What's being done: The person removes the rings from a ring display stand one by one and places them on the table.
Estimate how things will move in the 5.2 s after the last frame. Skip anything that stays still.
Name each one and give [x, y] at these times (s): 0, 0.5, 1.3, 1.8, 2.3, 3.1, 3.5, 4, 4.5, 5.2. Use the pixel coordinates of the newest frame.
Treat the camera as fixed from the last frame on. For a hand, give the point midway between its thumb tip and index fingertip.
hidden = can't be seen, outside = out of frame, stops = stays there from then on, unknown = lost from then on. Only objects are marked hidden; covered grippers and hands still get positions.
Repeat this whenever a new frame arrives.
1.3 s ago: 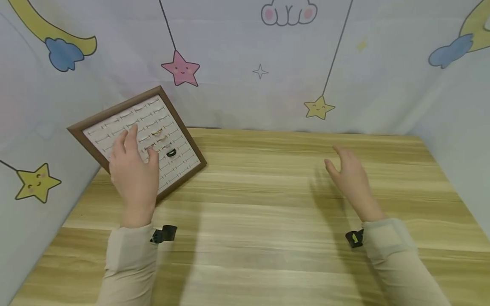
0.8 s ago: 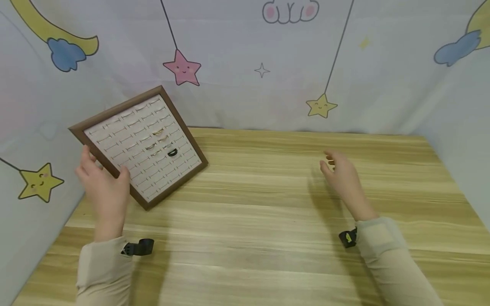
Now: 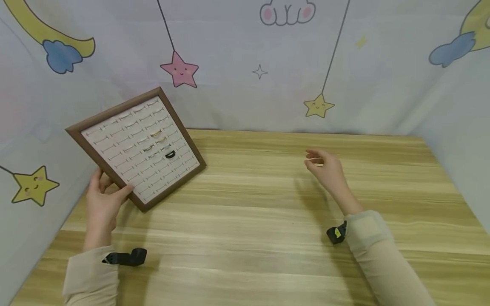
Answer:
wood-framed ring display stand: [138, 147] [139, 149] [145, 151] [149, 152] [165, 148] stops
gold ring: [156, 134] [156, 134] [156, 135] [158, 135] [166, 128] [173, 120] [220, 110] [253, 129] [258, 134] [256, 134]
gold ring: [160, 140] [160, 140] [162, 142] [165, 143] [172, 142] [182, 142] stops
thin silver ring: [165, 147] [166, 148] [166, 149] [169, 149] [184, 148] stops
black ring: [170, 155] [170, 154] [170, 154] [171, 155] [186, 154] stops
dark silver ring: [148, 149] [149, 149] [149, 149] [152, 150] [168, 148] stops
slim silver ring: [152, 156] [153, 156] [155, 156] [157, 157] [171, 154] stops
left hand: [116, 174] [117, 175] [119, 177] [120, 177] [135, 172] stops
right hand: [300, 155] [272, 133] [198, 124] [168, 134] [169, 135] [178, 125] [222, 114] [254, 132] [260, 137] [260, 131]

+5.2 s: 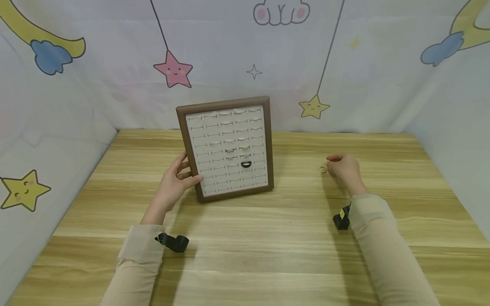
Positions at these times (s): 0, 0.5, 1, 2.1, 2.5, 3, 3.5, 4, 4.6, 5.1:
gold ring: [244, 148] [244, 148] [244, 148] [245, 148] [253, 144] [295, 136] [324, 159] [331, 168] stops
right hand: [322, 162] [291, 139] [253, 146] [242, 150] [253, 144] [292, 137] [319, 155] [327, 165] [329, 167] [321, 150]

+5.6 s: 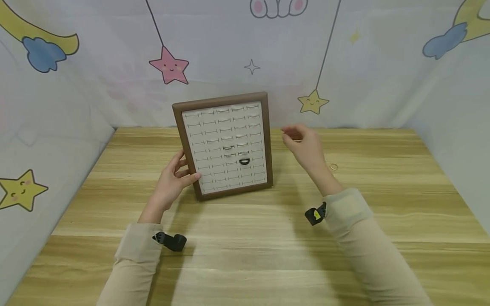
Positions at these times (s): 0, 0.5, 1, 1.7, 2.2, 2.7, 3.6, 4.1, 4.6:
thin silver ring: [243, 153] [243, 153] [241, 153] [241, 153] [247, 150] [290, 138] [342, 165] stops
right hand: [278, 134] [242, 152] [239, 154] [241, 155] [246, 151] [285, 134] [338, 163] [338, 166] [330, 154]

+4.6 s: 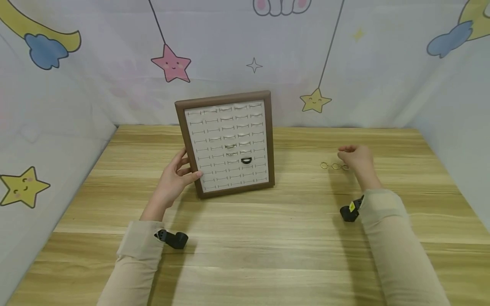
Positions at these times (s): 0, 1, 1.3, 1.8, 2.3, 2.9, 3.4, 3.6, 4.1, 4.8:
black ring: [246, 160] [246, 160] [246, 161] [246, 160] [246, 159] [247, 160] [260, 149] [277, 139] [322, 138] [354, 162]
right hand: [332, 153] [251, 157] [245, 163] [242, 163] [243, 162] [245, 163] [257, 150] [274, 139] [318, 137] [349, 160]

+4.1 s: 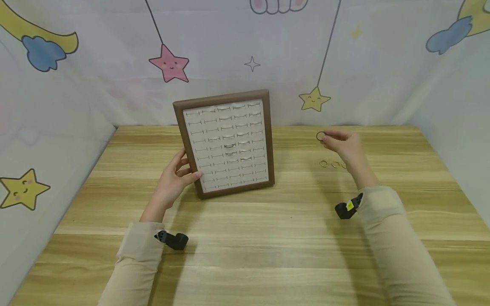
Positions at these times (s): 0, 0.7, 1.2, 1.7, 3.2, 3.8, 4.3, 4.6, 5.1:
black ring: [321, 136] [353, 160] [355, 164] stops
dark silver ring: [230, 146] [230, 146] [230, 146] [230, 146] [230, 146] [228, 146] [228, 146] [230, 147] [257, 134]
right hand: [317, 136] [348, 158] [351, 161] [351, 161] [236, 144] [225, 149] [225, 150] [227, 147] [255, 133]

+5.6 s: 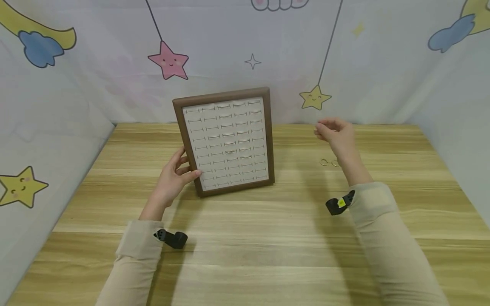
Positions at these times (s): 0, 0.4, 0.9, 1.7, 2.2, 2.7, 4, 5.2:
dark silver ring: [316, 127] [351, 146] [363, 161] [363, 166] stops
right hand: [310, 125] [342, 143] [355, 157] [358, 161] [349, 144] [305, 128] [224, 154] [232, 148]

